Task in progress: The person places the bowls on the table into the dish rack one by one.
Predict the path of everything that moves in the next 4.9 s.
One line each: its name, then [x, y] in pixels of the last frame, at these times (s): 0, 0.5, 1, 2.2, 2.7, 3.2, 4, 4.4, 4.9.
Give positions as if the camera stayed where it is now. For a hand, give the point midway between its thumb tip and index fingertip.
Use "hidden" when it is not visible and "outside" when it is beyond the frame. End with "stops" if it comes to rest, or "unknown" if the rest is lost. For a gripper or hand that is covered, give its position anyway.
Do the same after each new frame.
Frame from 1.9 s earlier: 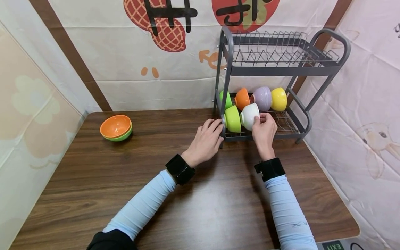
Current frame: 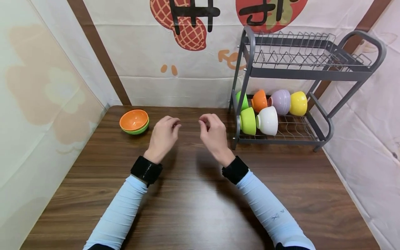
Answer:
orange bowl: [134, 120] [134, 118] [134, 120] [150, 115] [163, 116] [172, 116] [186, 115] [196, 117] [203, 121]
left hand: [172, 123] [137, 123] [133, 130] [148, 124] [161, 126] [171, 127] [180, 127] [185, 129] [191, 125]
right hand: [192, 121] [159, 130] [151, 136] [162, 128] [171, 126] [181, 127] [190, 126] [194, 129] [202, 127]

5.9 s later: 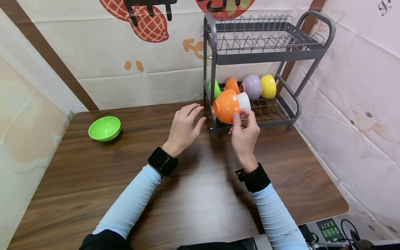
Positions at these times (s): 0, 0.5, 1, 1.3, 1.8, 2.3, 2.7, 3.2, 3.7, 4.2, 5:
orange bowl: [226, 106] [263, 99] [260, 105] [259, 104] [258, 104] [258, 104] [256, 108] stops
left hand: [196, 113] [208, 116] [206, 117] [205, 117] [205, 118] [205, 117] [194, 118] [174, 126] [128, 127] [105, 134] [100, 138]
right hand: [228, 113] [264, 102] [260, 102] [258, 103] [256, 104] [257, 104] [236, 105] [204, 116] [169, 122] [127, 128] [116, 136]

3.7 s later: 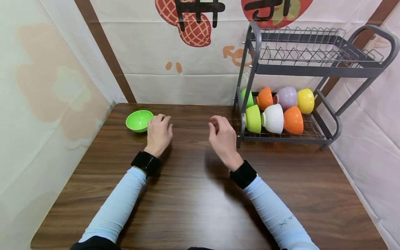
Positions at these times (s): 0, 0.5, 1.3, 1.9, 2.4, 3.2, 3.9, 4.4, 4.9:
bright green bowl: [139, 121] [138, 118] [139, 119] [139, 119] [144, 120] [160, 119] [174, 118] [186, 116] [200, 117]
left hand: [163, 122] [143, 126] [138, 128] [140, 127] [144, 128] [160, 129] [173, 129] [181, 127] [188, 128]
right hand: [202, 122] [164, 123] [153, 128] [151, 130] [155, 130] [169, 126] [185, 126] [189, 127] [196, 129]

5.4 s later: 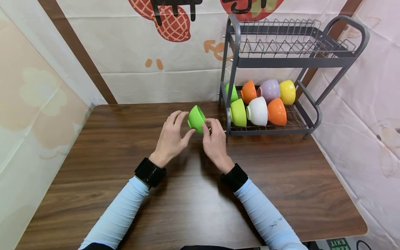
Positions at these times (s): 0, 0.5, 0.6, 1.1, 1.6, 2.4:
bright green bowl: [196, 119] [212, 117] [217, 118] [265, 112] [303, 105] [296, 110]
left hand: [183, 122] [196, 119] [199, 117] [220, 116] stops
right hand: [195, 124] [212, 121] [219, 121] [269, 118] [305, 107] [297, 107]

